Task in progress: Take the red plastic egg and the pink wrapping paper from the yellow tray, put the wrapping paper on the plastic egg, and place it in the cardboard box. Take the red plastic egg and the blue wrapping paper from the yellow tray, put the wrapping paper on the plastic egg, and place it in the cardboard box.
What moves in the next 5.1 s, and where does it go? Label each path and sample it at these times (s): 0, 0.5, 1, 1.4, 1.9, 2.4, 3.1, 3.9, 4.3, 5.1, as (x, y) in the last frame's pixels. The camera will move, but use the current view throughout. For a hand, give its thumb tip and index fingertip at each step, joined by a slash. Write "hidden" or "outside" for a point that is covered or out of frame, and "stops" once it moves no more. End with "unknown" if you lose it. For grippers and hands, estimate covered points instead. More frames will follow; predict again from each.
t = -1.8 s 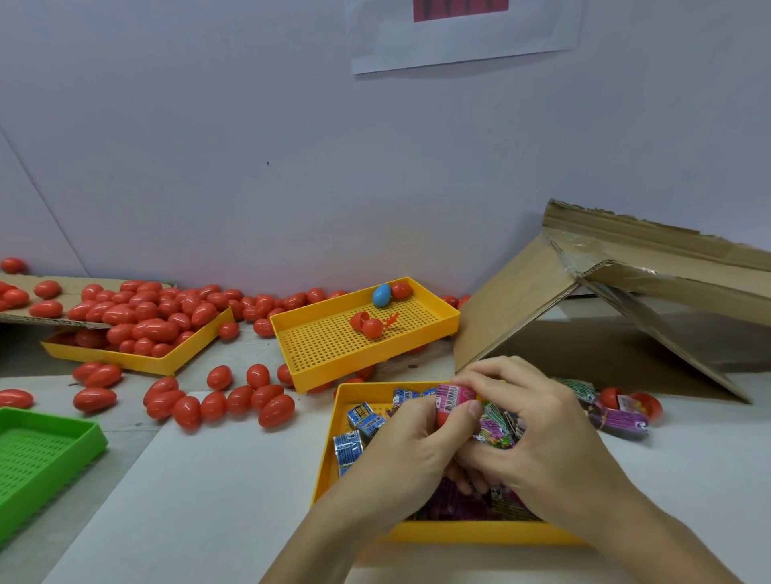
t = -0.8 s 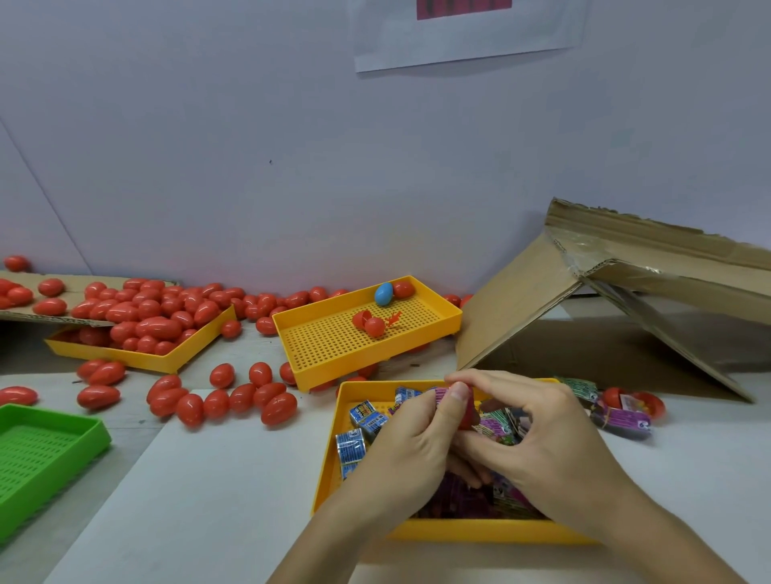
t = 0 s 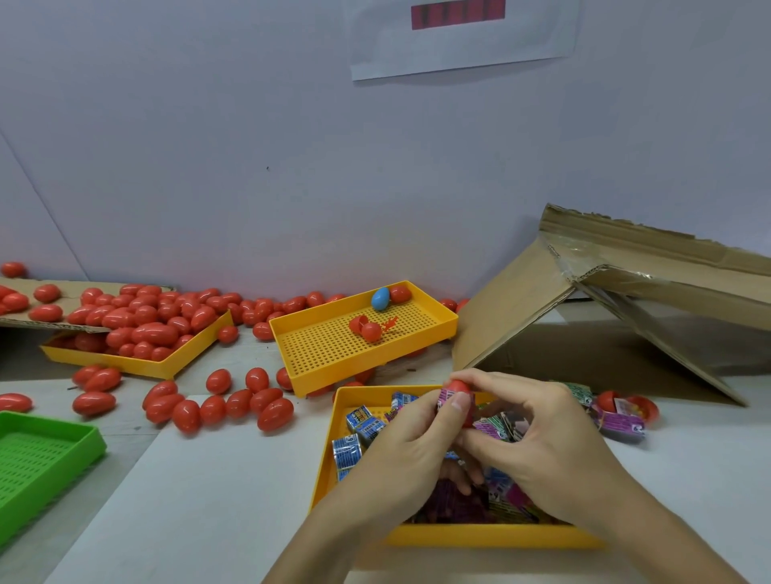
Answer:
red plastic egg: (460, 397) (456, 395) (459, 401) (455, 391) (429, 383) (415, 392) (617, 230) hidden hidden hidden
pink wrapper sleeve: (449, 400) (458, 401) (459, 400) (458, 402) (430, 380) (414, 384) hidden hidden hidden hidden
red plastic egg: (400, 294) (400, 294) (400, 294) (400, 294) (400, 294) (400, 294) (400, 294) (416, 293) (428, 292) (460, 390)
left hand: (470, 395)/(495, 409) (442, 386)/(472, 394) (446, 388)/(470, 393) (458, 391)/(455, 384) (416, 372)/(437, 376) (430, 377)/(414, 374) (624, 234)/(570, 223) (401, 290)/(401, 287) (434, 284)/(427, 281) (465, 389)/(461, 370)
right hand: (452, 429)/(444, 380) (450, 434)/(445, 360) (445, 426)/(447, 379) (449, 425)/(444, 364) (464, 410)/(457, 355) (479, 386)/(473, 351) (488, 383)/(473, 362) (473, 394)/(467, 393) (483, 401)/(464, 393) (462, 411)/(455, 371)

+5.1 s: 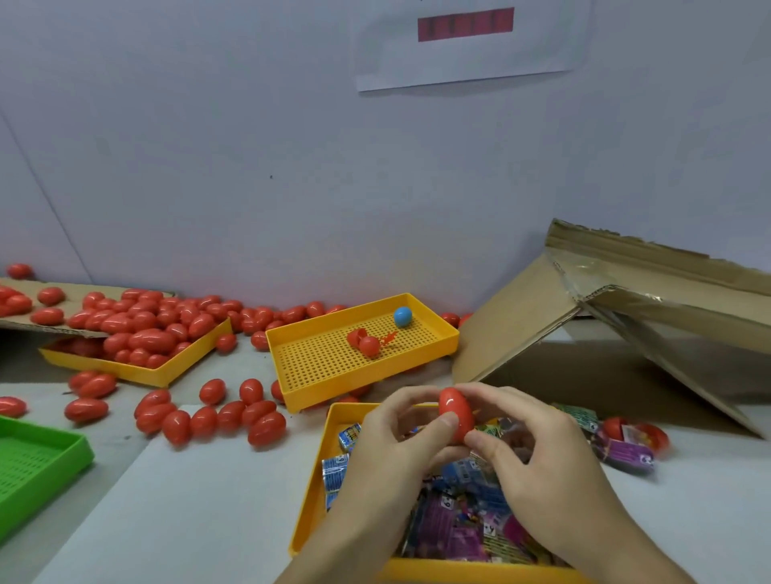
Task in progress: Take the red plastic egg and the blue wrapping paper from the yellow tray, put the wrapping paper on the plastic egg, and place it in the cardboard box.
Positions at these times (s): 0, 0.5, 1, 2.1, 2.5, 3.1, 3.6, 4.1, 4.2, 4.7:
red plastic egg: (455, 414) (457, 416) (450, 423) (408, 408) (414, 414) (397, 402) (401, 424) (405, 428) (401, 424) (407, 424)
blue wrapper sleeve: hidden hidden hidden hidden hidden (462, 436) (455, 413) (470, 417) (467, 416) (475, 415)
left hand: (461, 412)/(458, 392) (482, 430)/(456, 395) (445, 404)/(486, 410) (448, 412)/(416, 384) (454, 416)/(423, 384) (410, 398)/(407, 364) (454, 421)/(450, 430) (464, 419)/(454, 437) (457, 414)/(449, 429) (470, 418)/(464, 415)
right hand: (458, 435)/(450, 394) (454, 443)/(446, 393) (440, 464)/(440, 399) (475, 433)/(461, 423) (437, 473)/(433, 451) (465, 430)/(455, 420) (468, 421)/(454, 404) (484, 406)/(474, 405) (482, 408)/(471, 409) (478, 406)/(467, 416)

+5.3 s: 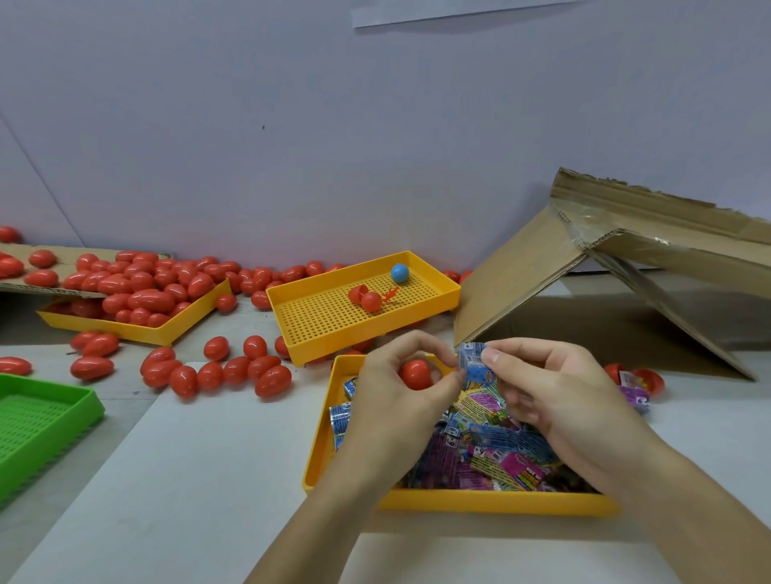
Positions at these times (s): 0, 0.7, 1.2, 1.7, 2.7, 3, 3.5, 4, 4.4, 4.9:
red plastic egg: (417, 373) (407, 370) (409, 371) (415, 371) (449, 364) (451, 363) (458, 366) stops
left hand: (468, 372)/(463, 366) (455, 353)/(462, 368) (457, 353)/(465, 368) (458, 356)/(472, 359) (475, 375)/(458, 340) (465, 356)/(469, 338) (478, 369)/(466, 339) (478, 369)/(464, 339) (480, 379)/(464, 341) (480, 369)/(461, 337)
right hand: (489, 357)/(469, 352) (492, 345)/(470, 329) (492, 353)/(466, 340) (496, 344)/(474, 332) (509, 331)/(480, 335) (501, 332)/(478, 342) (492, 345)/(483, 345) (484, 347)/(486, 346) (479, 355)/(467, 345) (486, 345)/(479, 339)

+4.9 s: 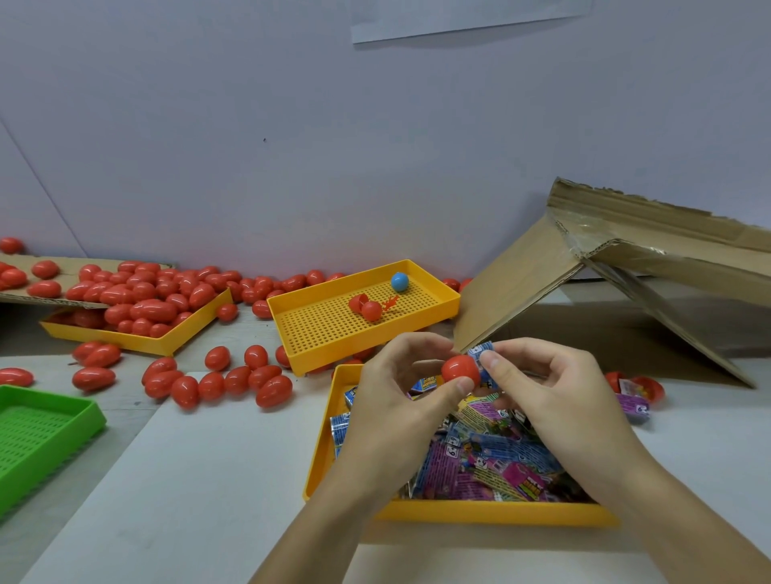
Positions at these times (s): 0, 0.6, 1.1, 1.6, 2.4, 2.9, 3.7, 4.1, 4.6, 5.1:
red plastic egg: (460, 371) (460, 371) (459, 371) (467, 371) (458, 391) (461, 392) (457, 383) (457, 384) (469, 380) (463, 374)
blue wrapper sleeve: (484, 362) (479, 361) (475, 364) (469, 353) (460, 367) (457, 374) (460, 371) (459, 373) (468, 367) (466, 365)
left hand: (479, 379)/(460, 347) (472, 373)/(467, 353) (468, 369)/(471, 343) (459, 360)/(457, 350) (479, 358)/(491, 383) (481, 372)/(497, 402) (440, 346)/(494, 387) (440, 351)/(484, 392) (471, 363)/(483, 375) (452, 355)/(479, 376)
right hand: (485, 355)/(478, 349) (490, 361)/(475, 350) (483, 364)/(470, 352) (448, 387)/(463, 341) (450, 412)/(444, 358) (454, 415)/(443, 368) (447, 403)/(447, 358) (448, 401)/(447, 355) (458, 399)/(453, 359) (450, 389)/(449, 340)

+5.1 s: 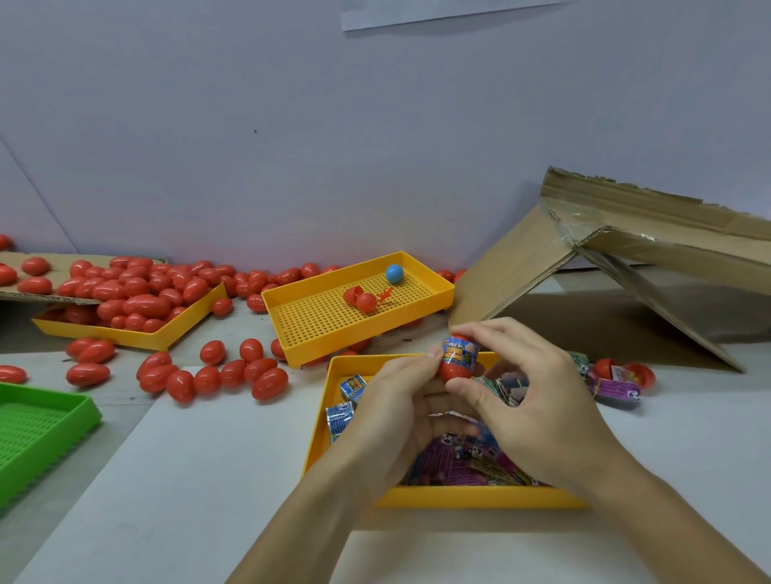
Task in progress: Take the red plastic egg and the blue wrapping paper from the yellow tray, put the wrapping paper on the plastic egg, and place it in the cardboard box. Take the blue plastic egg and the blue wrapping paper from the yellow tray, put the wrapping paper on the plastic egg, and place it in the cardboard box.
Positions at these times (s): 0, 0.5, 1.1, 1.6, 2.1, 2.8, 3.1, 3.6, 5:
red plastic egg: (457, 361) (465, 359) (461, 360) (441, 357) (434, 343) (621, 195) outside hidden hidden
blue wrapper sleeve: (459, 353) (465, 357) (462, 355) (441, 347) (431, 345) (611, 199) outside hidden hidden
blue plastic egg: (394, 275) (394, 275) (394, 275) (394, 275) (394, 275) (394, 275) (394, 275) (394, 275) (398, 358)
left hand: (446, 344)/(473, 364) (450, 348)/(483, 373) (451, 343)/(475, 347) (426, 345)/(472, 348) (452, 349)/(432, 338) (610, 166)/(557, 194) (486, 241)/(493, 254) (383, 327)/(385, 333) (403, 369)/(398, 351)
right hand: (443, 377)/(443, 329) (470, 375)/(448, 330) (459, 380)/(446, 331) (452, 378)/(454, 308) (470, 353)/(459, 313) (484, 346)/(467, 315) (499, 345)/(477, 317) (496, 350)/(474, 338) (472, 370)/(454, 356)

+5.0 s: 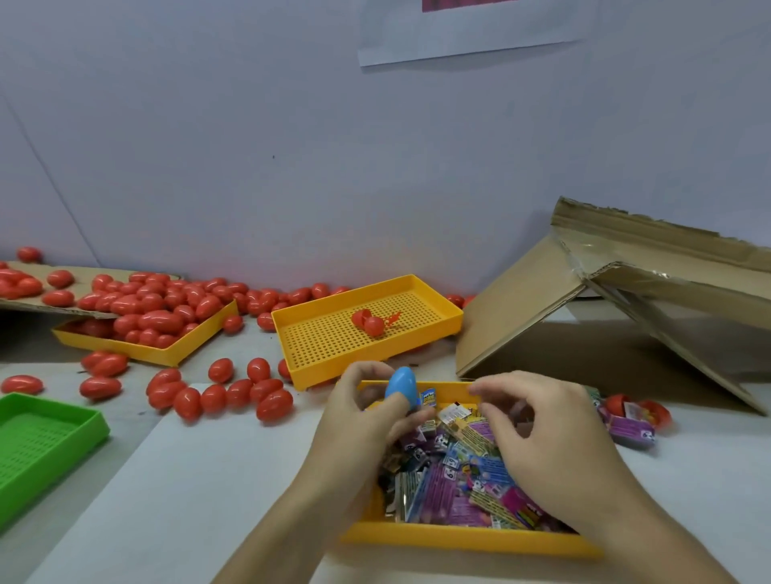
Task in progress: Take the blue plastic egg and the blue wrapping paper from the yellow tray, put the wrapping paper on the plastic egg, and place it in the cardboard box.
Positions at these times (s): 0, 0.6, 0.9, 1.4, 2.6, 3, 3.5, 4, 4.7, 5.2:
blue plastic egg: (402, 388) (384, 399) (393, 404) (396, 413) (396, 411) (400, 413) (405, 413) (402, 426) (417, 423) (406, 410)
blue wrapper sleeve: hidden hidden (465, 414) (450, 411) (449, 421) (447, 425) (445, 426) (440, 429) (471, 430) (446, 415)
left hand: (407, 398)/(402, 379) (396, 395)/(401, 377) (447, 401)/(438, 408) (451, 411)/(447, 418) (445, 403)/(440, 433) (456, 407)/(440, 434) (443, 420)/(446, 431) (436, 410)/(436, 428) (472, 447)/(465, 423) (444, 407)/(450, 413)
right hand: (477, 403)/(459, 388) (471, 425)/(453, 430) (462, 405)/(464, 385) (459, 412)/(458, 385) (457, 409)/(442, 404) (460, 417)/(433, 368) (455, 419)/(436, 368) (450, 413)/(434, 392) (461, 404)/(446, 421) (450, 399)/(444, 417)

